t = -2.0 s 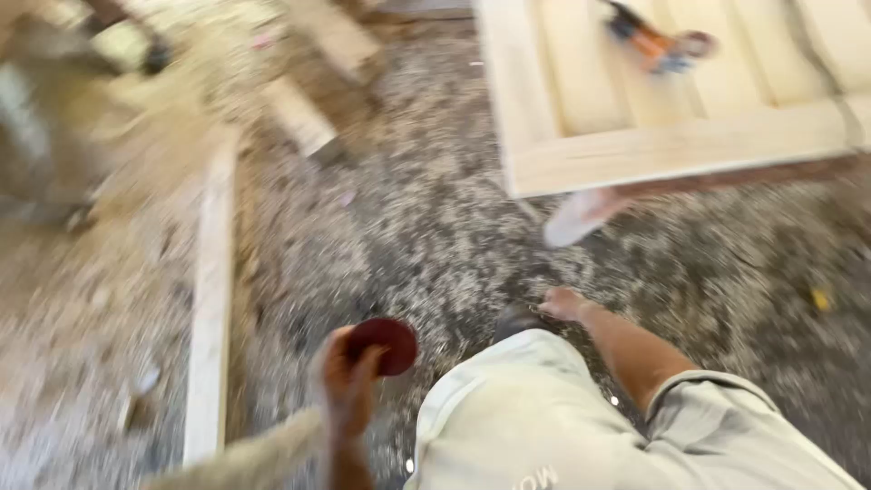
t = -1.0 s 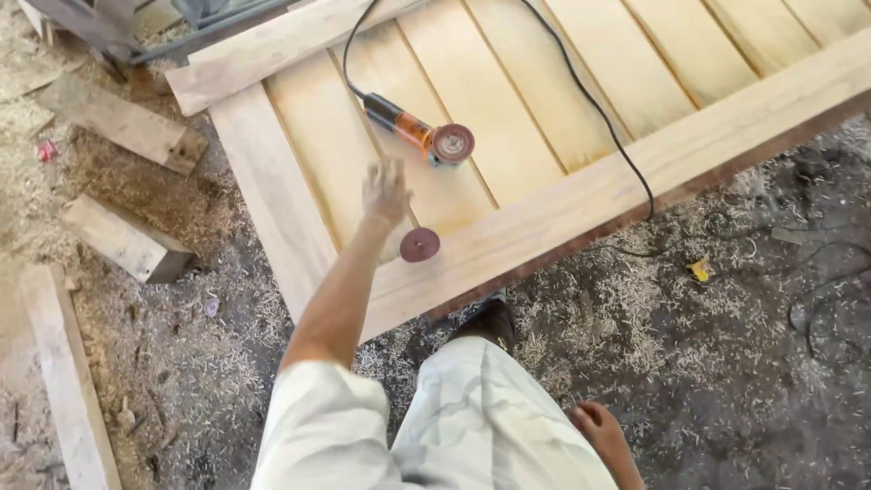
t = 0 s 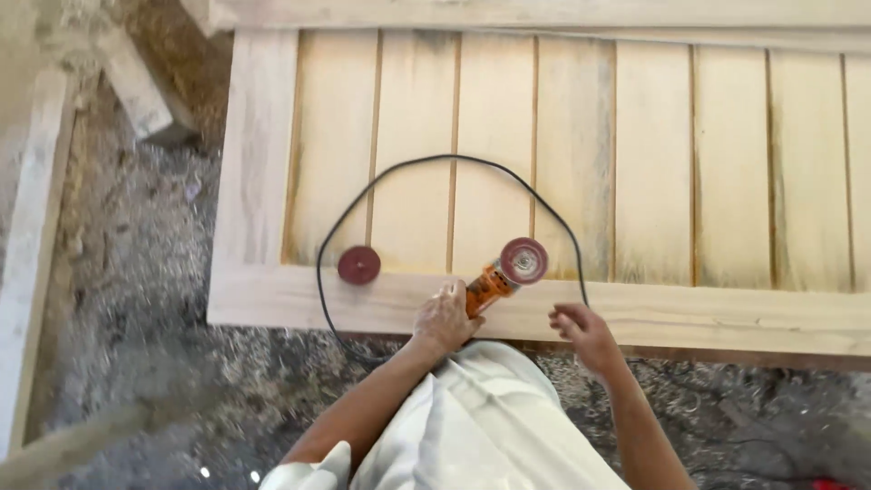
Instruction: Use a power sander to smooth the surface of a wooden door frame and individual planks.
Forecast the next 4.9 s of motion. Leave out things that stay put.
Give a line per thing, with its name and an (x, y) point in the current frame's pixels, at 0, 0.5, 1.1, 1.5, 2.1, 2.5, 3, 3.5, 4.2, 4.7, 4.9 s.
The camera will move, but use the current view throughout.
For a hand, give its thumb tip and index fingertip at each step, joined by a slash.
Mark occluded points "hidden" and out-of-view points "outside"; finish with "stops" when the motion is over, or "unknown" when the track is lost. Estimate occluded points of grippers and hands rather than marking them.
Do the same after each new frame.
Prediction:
orange and black corded angle grinder: (486, 289) (478, 279) (486, 307) (481, 314) (485, 312) (491, 310) (490, 311) (485, 301) (477, 306) stops
new dark red sanding disc: (359, 265) (359, 265) (359, 265) (359, 265) (359, 265) (359, 265) (359, 265) (359, 265) (358, 264) (364, 261) (405, 267)
worn reddish sanding disc with white back: (524, 260) (498, 262) hidden hidden (520, 277) (509, 275) (523, 286) (520, 289) (538, 281) (607, 276) (599, 288)
small metal lock nut: (524, 261) (500, 264) hidden hidden hidden (540, 282) (539, 287) (527, 288) (545, 281) (575, 283) (587, 284)
left hand: (485, 322)/(461, 292) (492, 297)/(458, 271) (517, 308)/(510, 274) (519, 302)/(516, 275) (523, 313)/(517, 275) (519, 310)/(518, 270) (521, 314)/(515, 277) (497, 314)/(484, 257) (372, 286)/(339, 246) (364, 269)/(358, 262) (408, 268)/(408, 266)
right hand: (563, 314)/(557, 305) (498, 238)/(505, 232) (506, 260)/(521, 263) (510, 266)/(518, 264) (514, 296)/(514, 278) (531, 264)/(502, 238) (540, 277)/(541, 256) (514, 314)/(517, 264) (543, 310)/(525, 269) (614, 265)/(597, 256) (605, 274)/(597, 270)

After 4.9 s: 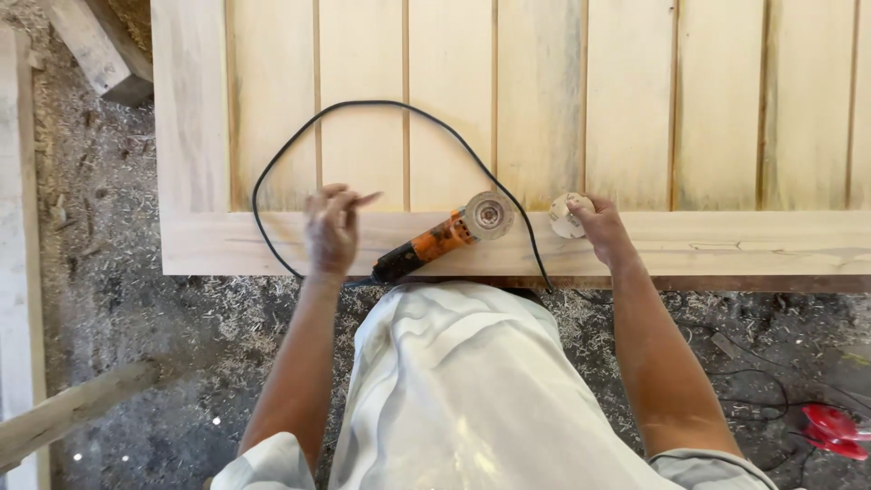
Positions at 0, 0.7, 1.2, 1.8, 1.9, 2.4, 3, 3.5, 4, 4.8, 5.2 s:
orange and black corded angle grinder: (438, 241) (440, 245) (433, 241) (436, 242) (436, 241) (433, 238) (432, 231) stops
new dark red sanding disc: (362, 200) (501, 211) (498, 210) (498, 213) (500, 212) (503, 213) (500, 225) stops
small metal lock nut: (552, 208) (586, 212) (584, 210) (584, 210) (584, 210) (584, 210) (584, 210) (584, 210) (557, 214) (504, 220) (497, 220)
left hand: (358, 198)/(358, 196) (488, 240)/(498, 203) (487, 209)/(474, 193) (489, 207)/(480, 191) (490, 206)/(483, 191) (495, 207)/(484, 194) (494, 222)/(488, 202) (494, 227)/(484, 208) (498, 224)/(493, 210) (496, 227)/(482, 205) (492, 227)/(480, 208)
right hand: (574, 199)/(568, 196) (576, 232)/(583, 214) (508, 211)/(517, 190) (502, 210)/(516, 201) (501, 208)/(516, 200) (501, 203)/(515, 196) (503, 222)/(516, 202) (505, 223)/(514, 208) (546, 213)/(547, 213) (507, 230)/(510, 227) (506, 227)/(501, 221)

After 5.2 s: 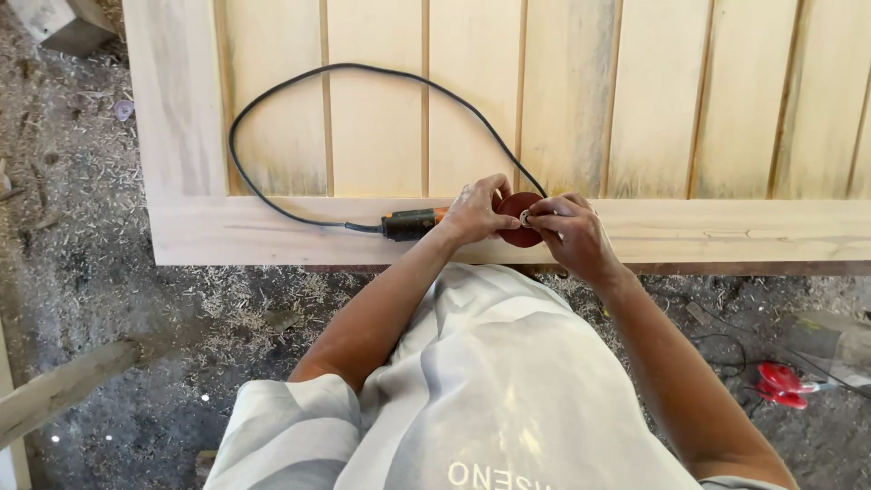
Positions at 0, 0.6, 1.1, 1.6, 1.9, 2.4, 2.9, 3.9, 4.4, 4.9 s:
orange and black corded angle grinder: (442, 219) (441, 214) (443, 210) (456, 218) (458, 218) (465, 240) (467, 241) (489, 233) (490, 241) (489, 240)
new dark red sanding disc: (521, 219) (523, 220) (522, 222) (521, 226) (522, 221) (523, 217) (522, 222) (525, 237) (529, 244) (528, 244)
small metal lock nut: (527, 218) (524, 219) (523, 222) (522, 226) (525, 222) (525, 217) (525, 222) (529, 238) stops
left hand: (519, 224)/(506, 203) (517, 225)/(506, 201) (522, 225)/(510, 203) (487, 238)/(503, 196) (487, 247)/(509, 213) (499, 247)/(510, 205) (501, 249)/(511, 202) (515, 257)/(513, 212) (519, 262)/(510, 217) (518, 266)/(508, 216)
right hand: (535, 225)/(531, 219) (526, 217)/(528, 198) (526, 223)/(524, 204) (524, 224)/(522, 210) (527, 222)/(524, 206) (526, 218)/(545, 209) (527, 218)/(531, 201) (533, 236)/(547, 230) (532, 247)/(533, 236) (531, 253)/(532, 243)

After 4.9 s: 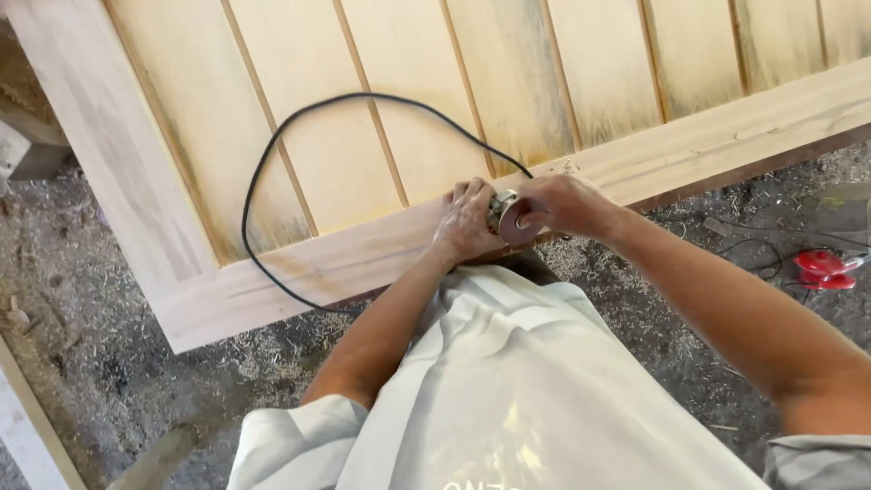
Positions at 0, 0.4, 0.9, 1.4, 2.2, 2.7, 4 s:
left hand: (518, 244)/(493, 199) (512, 241)/(493, 195) (515, 239)/(496, 196) (510, 243)/(493, 197) (499, 233)/(492, 191) (497, 236)/(490, 190) (509, 238)/(492, 189)
right hand: (526, 228)/(524, 218) (522, 217)/(524, 207) (528, 222)/(530, 203) (513, 223)/(510, 219) (518, 208)/(521, 193) (519, 205)/(518, 198) (517, 217)/(522, 192)

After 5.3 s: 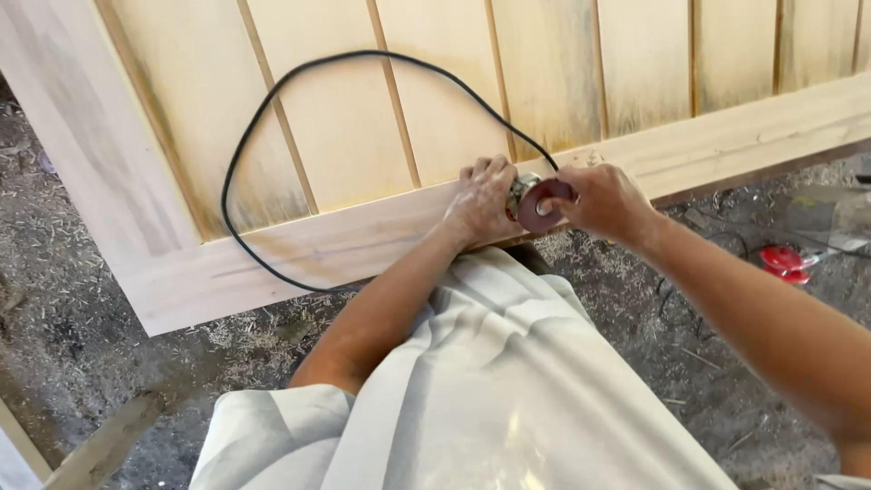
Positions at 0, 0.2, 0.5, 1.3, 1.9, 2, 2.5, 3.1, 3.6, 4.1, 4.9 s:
orange and black corded angle grinder: (504, 212) (499, 205) (505, 216) (508, 216) (510, 215) (508, 216) (498, 219) (486, 223) (494, 223) (472, 216) (338, 387)
new dark red sanding disc: (544, 206) (538, 199) (545, 210) hidden hidden hidden hidden (533, 190) (534, 191) (510, 181) (266, 352)
worn reddish sanding disc with white back: (589, 178) (589, 178) (589, 178) (589, 178) (589, 178) (589, 178) (589, 178) (589, 178) (589, 178) (582, 167) (352, 181)
small metal lock nut: (544, 206) (539, 199) (544, 210) hidden hidden hidden hidden (533, 190) (534, 191) (510, 181) hidden
left hand: (532, 231)/(514, 179) (536, 237)/(514, 185) (534, 233)/(514, 178) (530, 236)/(521, 188) (532, 231)/(520, 185) (526, 227)/(519, 186) (516, 220)/(513, 182) (516, 227)/(511, 176) (521, 179)/(515, 169) (473, 254)/(447, 215) (378, 414)/(359, 382)
right hand: (547, 203)/(557, 189) (546, 205)/(554, 190) (545, 206)/(549, 193) (535, 179)/(537, 186) (533, 164)/(535, 180) (518, 185)/(525, 188) (496, 209)/(509, 198) (577, 146)/(566, 164) (570, 198)/(563, 197) (573, 180)/(588, 153) (374, 193)/(376, 187)

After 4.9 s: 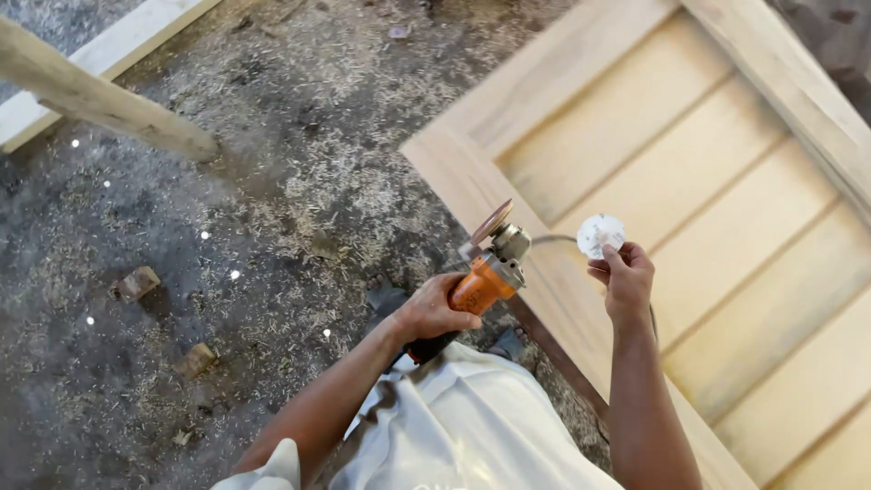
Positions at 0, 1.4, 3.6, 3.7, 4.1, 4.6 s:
orange and black corded angle grinder: (476, 290) outside outside outside outside outside
new dark red sanding disc: (491, 222) outside outside outside outside outside
worn reddish sanding disc with white back: (600, 235) (542, 164) stops
long pale wooden plank: (789, 93) (789, 93) (666, 275) (648, 302) (623, 349) (680, 402)
left hand: (477, 334)/(480, 306) outside (524, 219)/(529, 187) (505, 230)/(513, 199) (471, 217)/(484, 186) (580, 327)/(605, 294)
right hand: (611, 254)/(610, 253) outside outside outside outside outside

